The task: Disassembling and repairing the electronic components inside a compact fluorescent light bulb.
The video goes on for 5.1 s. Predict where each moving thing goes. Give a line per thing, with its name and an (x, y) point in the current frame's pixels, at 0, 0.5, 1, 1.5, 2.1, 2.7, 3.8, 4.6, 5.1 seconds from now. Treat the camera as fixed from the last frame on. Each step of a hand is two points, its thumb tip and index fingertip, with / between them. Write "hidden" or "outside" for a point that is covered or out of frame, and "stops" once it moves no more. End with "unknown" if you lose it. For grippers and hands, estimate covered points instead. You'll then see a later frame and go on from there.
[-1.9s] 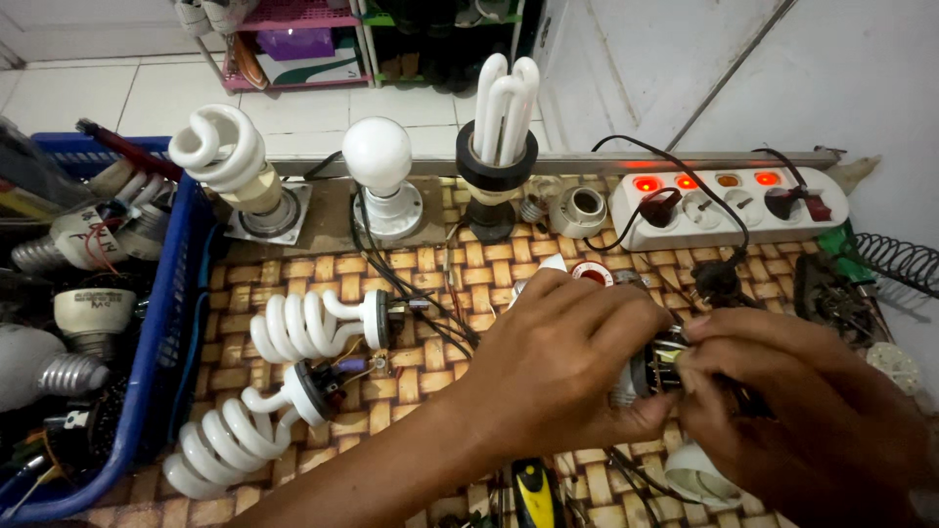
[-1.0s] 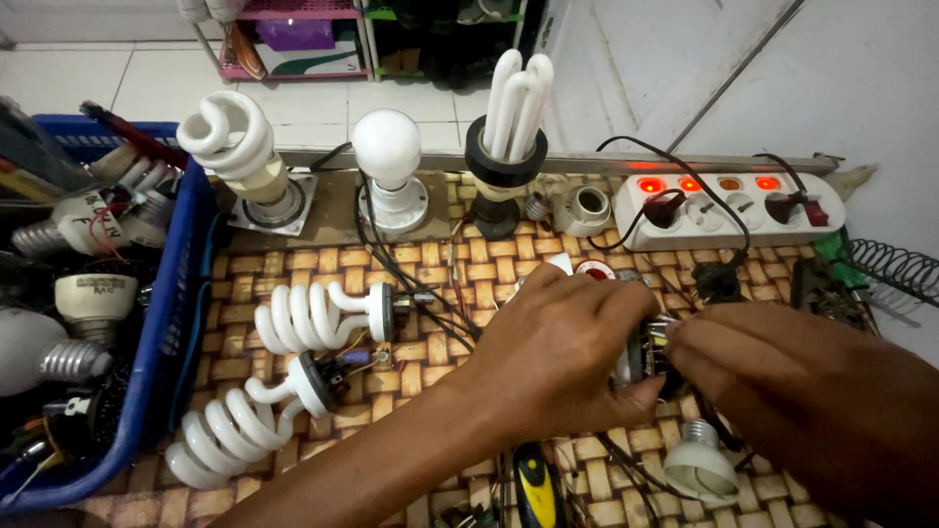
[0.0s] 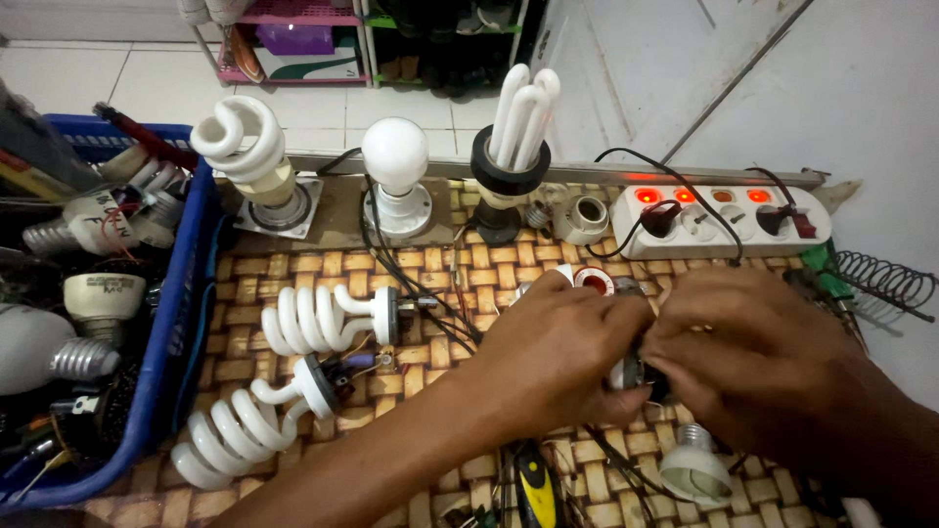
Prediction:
opened compact fluorescent bulb with exposed circuit board: (634, 364) (632, 361) (631, 351) (637, 354) (630, 355) (615, 334) (612, 325) (599, 314) (597, 316)
left hand: (635, 395)/(625, 336) (638, 391)/(624, 334) (640, 381)/(630, 320) (648, 388)/(623, 325) (640, 389)/(618, 329) (627, 362)/(629, 306) (638, 355)/(637, 292) (602, 333)/(604, 287) (603, 339)/(606, 273)
right hand: (669, 361)/(657, 342) (663, 340)/(659, 324) (697, 364)/(656, 335) (706, 361)/(667, 343) (678, 353)/(654, 349) (637, 321)/(633, 296) (644, 322)/(637, 284) (627, 294)/(629, 293) (627, 299)/(626, 286)

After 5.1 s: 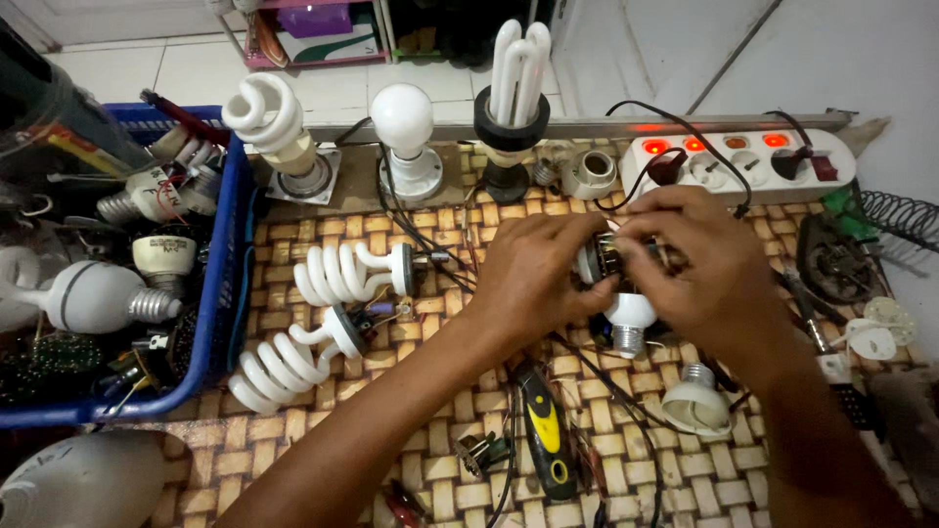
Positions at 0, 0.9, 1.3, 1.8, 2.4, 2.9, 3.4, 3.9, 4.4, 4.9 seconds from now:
dark needle-nose pliers: hidden (716, 317) (726, 312) (677, 291) (672, 284) (673, 286) (674, 289) (678, 295) stops
left hand: (606, 282)/(608, 218) (615, 285)/(609, 228) (617, 290)/(612, 236) (618, 292)/(607, 239) (621, 295)/(610, 241) (621, 292)/(611, 239) (615, 285)/(606, 237) (620, 292)/(611, 243) stops
right hand: (625, 241)/(624, 228) (736, 356)/(740, 322) (717, 332)/(745, 341) (671, 298)/(691, 297) (671, 294)/(702, 312) (674, 313)/(703, 322) (675, 297)/(694, 357) (678, 332)/(689, 306) (677, 318)/(697, 319) (683, 308)/(696, 300)

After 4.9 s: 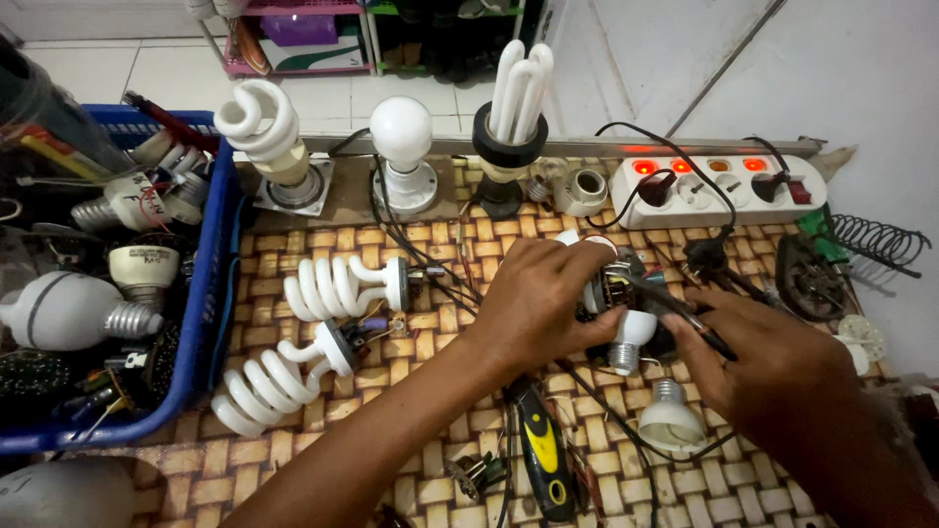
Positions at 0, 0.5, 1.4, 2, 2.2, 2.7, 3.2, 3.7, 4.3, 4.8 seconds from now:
dark needle-nose pliers: (676, 308) (681, 306) (679, 306) (673, 303) (670, 306) (670, 310) (669, 311) (671, 302) (706, 292) (641, 309)
left hand: (622, 310)/(612, 260) (622, 310)/(613, 261) (623, 316)/(615, 260) (624, 315)/(615, 262) (624, 316)/(614, 261) (622, 322)/(614, 261) (621, 325)/(617, 270) (619, 329)/(626, 272) (629, 319)/(633, 267) (620, 320)/(624, 262)
right hand: (677, 326)/(690, 319) (681, 324)/(704, 320) (685, 328)/(699, 313) (679, 327)/(711, 334) (681, 333)/(713, 345) (686, 340)/(716, 334) (685, 341)/(724, 337) (685, 332)/(716, 319) (660, 341)/(686, 295) (639, 320)/(656, 311)

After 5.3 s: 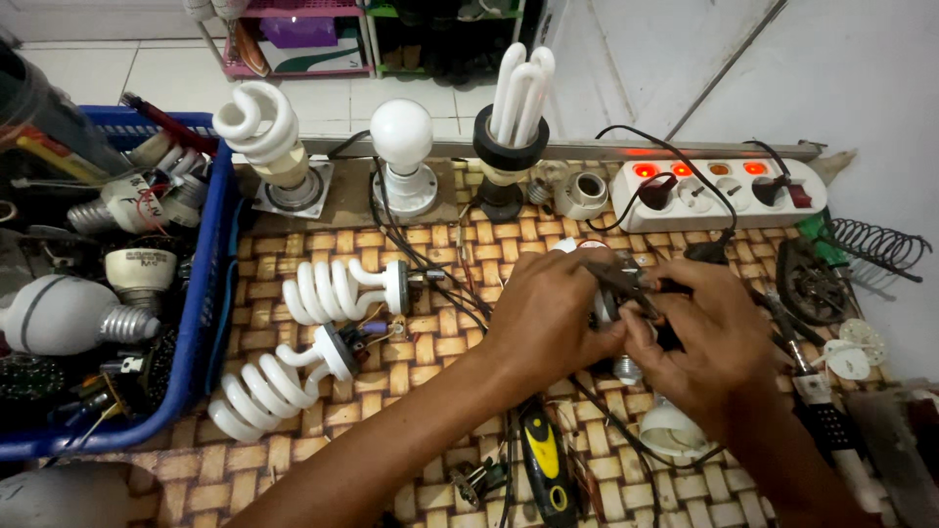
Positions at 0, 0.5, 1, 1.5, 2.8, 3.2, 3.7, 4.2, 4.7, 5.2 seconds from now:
dark needle-nose pliers: (634, 292) (634, 278) (642, 271) (700, 327) (672, 342) (673, 332) (709, 286) (699, 283) (751, 289) (646, 328)
left hand: (616, 323)/(619, 275) (623, 322)/(613, 282) (624, 328)/(602, 289) (628, 325)/(611, 282) (627, 329)/(610, 287) (626, 328)/(607, 284) (631, 331)/(616, 282) (639, 335)/(635, 273) (636, 332)/(629, 281) (618, 338)/(631, 289)
right hand: (634, 312)/(649, 298) (630, 297)/(643, 285) (637, 302)/(636, 293) (694, 342)/(703, 330) (668, 357)/(696, 373) (665, 351)/(681, 365) (662, 305)/(675, 274) (671, 307)/(671, 290) (705, 305)/(728, 277) (646, 340)/(653, 324)

